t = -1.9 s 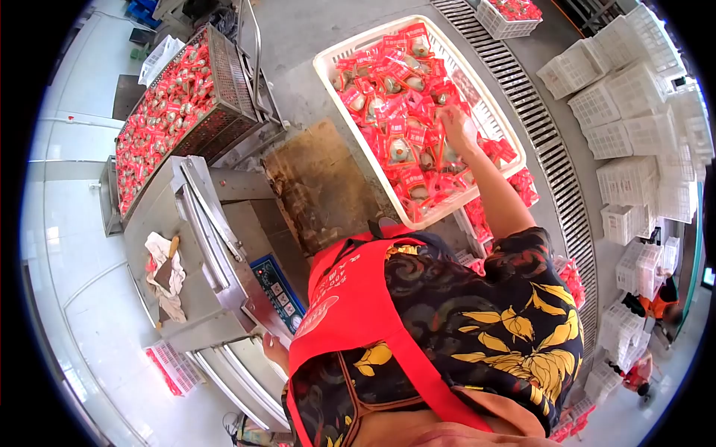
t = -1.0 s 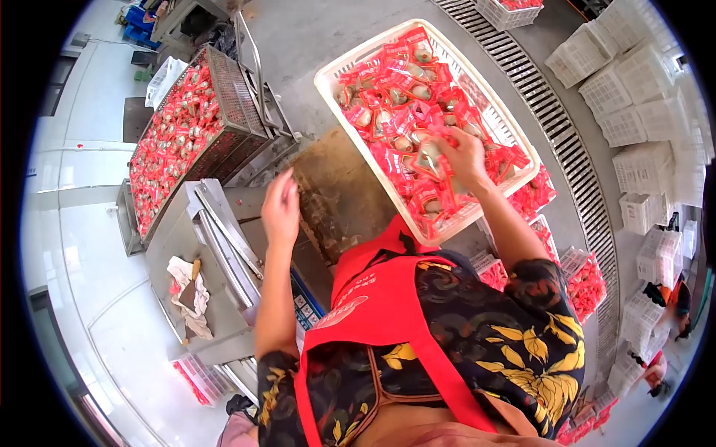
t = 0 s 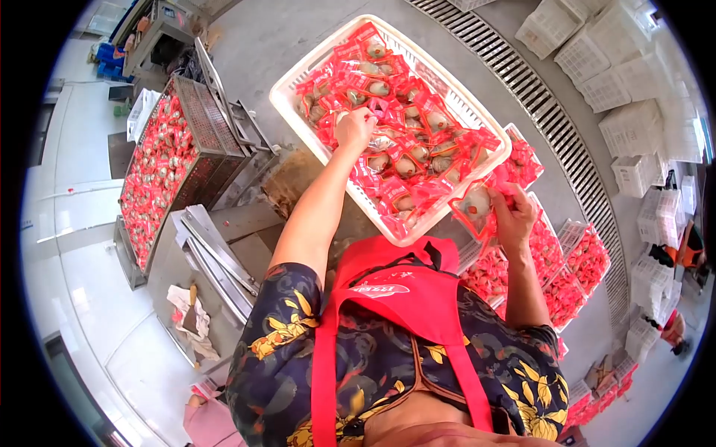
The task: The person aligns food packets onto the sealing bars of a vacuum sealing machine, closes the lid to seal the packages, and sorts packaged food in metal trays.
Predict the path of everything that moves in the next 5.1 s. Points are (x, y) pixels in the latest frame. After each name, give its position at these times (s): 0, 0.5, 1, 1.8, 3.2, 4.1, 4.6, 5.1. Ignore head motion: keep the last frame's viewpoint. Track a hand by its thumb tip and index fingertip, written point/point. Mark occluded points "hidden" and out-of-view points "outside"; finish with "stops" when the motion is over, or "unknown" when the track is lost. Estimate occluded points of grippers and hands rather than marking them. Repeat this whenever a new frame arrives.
red food packet: (474, 208) (337, 232) (295, 419) (319, 434) (291, 388) (284, 380) (278, 390) (280, 389)
red food packet: (360, 132) (297, 282) (328, 420) (335, 430) stops
left hand: (377, 121)/(369, 114) (277, 291)/(276, 289) (324, 436)/(325, 434) (334, 441)/(339, 441) (293, 397)/(297, 396) (292, 388)/(290, 386) (288, 396)/(288, 394) (297, 421)/(291, 423)
right hand: (493, 191)/(496, 185) (330, 206)/(331, 200) (288, 424)/(287, 422) (314, 438)/(304, 439) (289, 381)/(283, 380) (279, 375)/(277, 375) (278, 386)/(279, 387) (273, 383)/(271, 379)

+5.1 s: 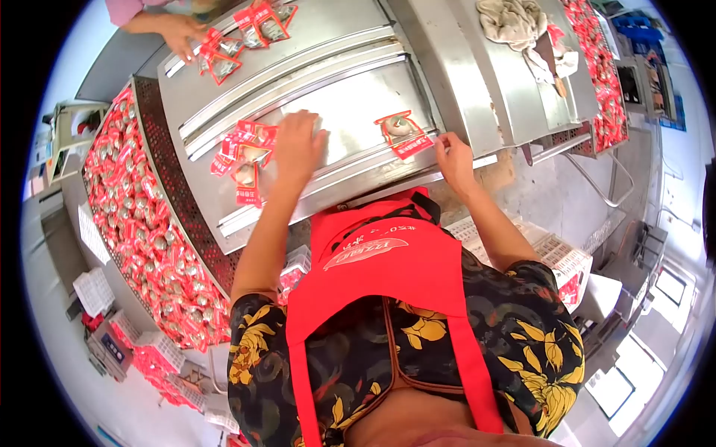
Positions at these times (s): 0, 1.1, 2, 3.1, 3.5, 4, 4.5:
red food packet: (403, 133) (417, 135) (408, 128) stops
red food packet: (289, 136) (289, 136) (346, 136) (361, 136) (366, 140) (371, 134) (371, 134)
red food packet: hidden hidden hidden hidden hidden (309, 114) (262, 125)
left hand: (320, 132)/(317, 116) (408, 132)/(421, 116) (337, 129)/(337, 143) (349, 151)/(348, 146) (266, 136)/(263, 123) (312, 120)/(288, 113) (266, 124)/(240, 113)
right hand: (434, 144)/(437, 140) (437, 138)/(430, 145) (356, 137)/(358, 140) (379, 161)/(377, 156) (367, 162)/(367, 151) (320, 139)/(322, 134) (325, 133)/(329, 132)

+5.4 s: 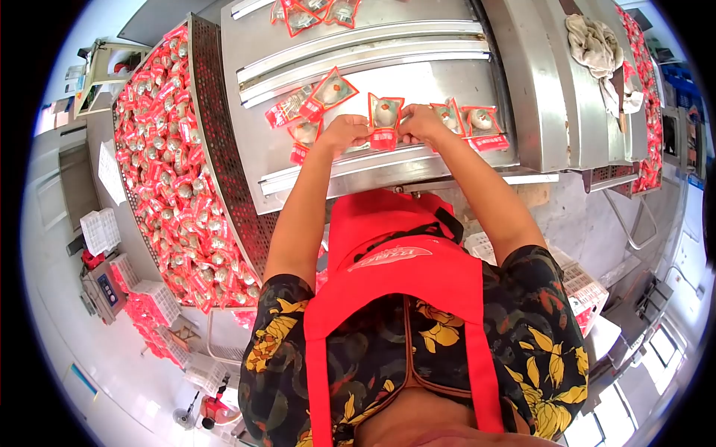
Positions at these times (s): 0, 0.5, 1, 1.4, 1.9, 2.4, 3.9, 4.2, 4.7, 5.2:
red food packet: (385, 121) (396, 126) (398, 136) (396, 134) (403, 135) stops
red food packet: (329, 94) (329, 94) (329, 94) (343, 97) (360, 125) (352, 131) (354, 141) (360, 140) stops
red food packet: (303, 137) (303, 137) (303, 137) (303, 137) (303, 137) (303, 137) (305, 139) (303, 140) (316, 143) (317, 153)
left hand: (373, 124)/(373, 126) (377, 143)/(379, 128) (353, 149)/(352, 143) (326, 105)/(324, 105) (344, 130)/(347, 130) (333, 144)/(332, 139) (286, 137)/(287, 140) (290, 144)/(288, 144) (293, 149)/(290, 138) (277, 110)/(270, 100)
right hand: (399, 129)/(398, 120) (415, 132)/(416, 123) (408, 163)/(409, 154) (383, 148)/(385, 149) (374, 134)/(374, 124) (374, 129)/(373, 121) (326, 159)/(333, 154) (302, 149)/(315, 131) (327, 140)/(328, 126) (322, 180)/(322, 175)

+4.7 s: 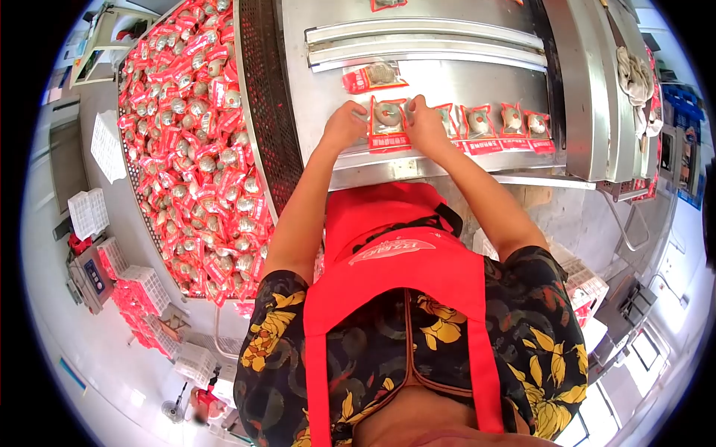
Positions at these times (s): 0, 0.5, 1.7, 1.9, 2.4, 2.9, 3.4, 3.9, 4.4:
red food packet: (387, 122) (395, 132) stops
red food packet: (375, 76) (382, 76) (347, 119) (346, 119) (349, 125) (345, 133) (345, 141) stops
left hand: (365, 125)/(361, 113) (379, 78)/(374, 65) (325, 135)/(323, 132) (330, 140)/(326, 134) (330, 144)/(329, 138) (328, 147)/(321, 151) (406, 166)/(402, 158) (440, 157)/(445, 152) (489, 157)/(493, 149)
right hand: (409, 120)/(412, 107) (406, 161)/(407, 156) (364, 124)/(364, 118) (368, 124)/(367, 114) (367, 130)/(367, 121) (355, 166)/(357, 160) (406, 201)/(406, 196) (474, 217)/(474, 212) (534, 223)/(534, 218)

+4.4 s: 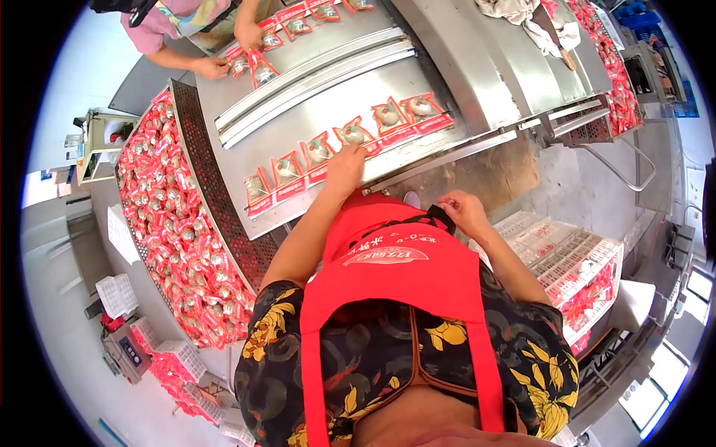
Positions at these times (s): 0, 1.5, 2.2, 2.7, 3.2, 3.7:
left hand: (365, 161)/(364, 152) (295, 205)/(288, 194) (355, 171)/(350, 162) (654, 362)/(651, 373) (675, 350)/(664, 340) (373, 265)/(366, 266)
right hand: (443, 205)/(442, 200) (458, 210)/(456, 207) (513, 200)/(512, 197) (561, 175)/(556, 177) (564, 159)/(561, 156) (597, 121)/(599, 107)

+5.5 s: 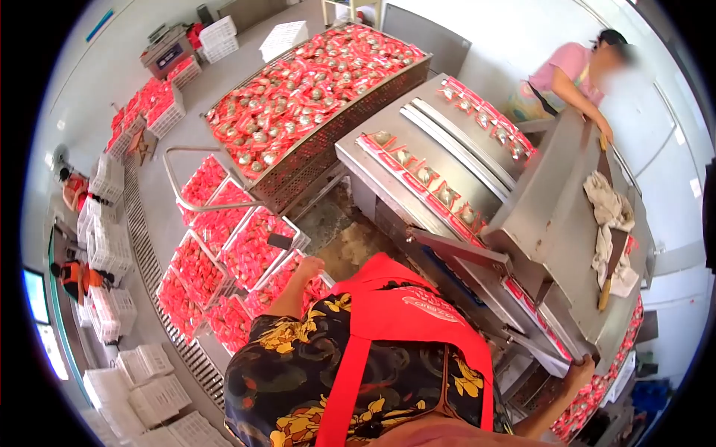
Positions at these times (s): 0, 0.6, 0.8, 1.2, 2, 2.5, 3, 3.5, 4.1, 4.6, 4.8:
steel vacuum sealer lid: (576, 229) (524, 156) (492, 142) (462, 152) (495, 160) stops
bunch of sealed red packets: hidden hidden hidden (536, 281) (536, 281) (542, 284) (549, 284) (589, 313) (599, 357) (598, 369) (598, 371)
bunch of sealed red packets: hidden hidden (568, 331) (568, 331) (568, 331) (573, 332) (571, 331) (599, 328) (609, 395) (607, 396) (604, 411)
left hand: (322, 264)/(322, 263) (421, 142)/(433, 136) (446, 155)/(455, 144) (415, 162)/(416, 148) (445, 176)/(452, 170) (552, 294)/(553, 270) (568, 274)/(561, 275) (607, 301)/(598, 311) (615, 351)/(602, 347) (613, 361)/(600, 359) (613, 364)/(600, 361)
right hand: (585, 356)/(588, 356) (541, 287)/(545, 284) (493, 258)/(502, 256) (431, 232)/(437, 235) (513, 276)/(526, 269) (575, 326)/(588, 322) (587, 315)/(581, 313) (615, 319)/(609, 310) (612, 392)/(615, 395) (611, 392)/(611, 397) (608, 410)/(607, 415)

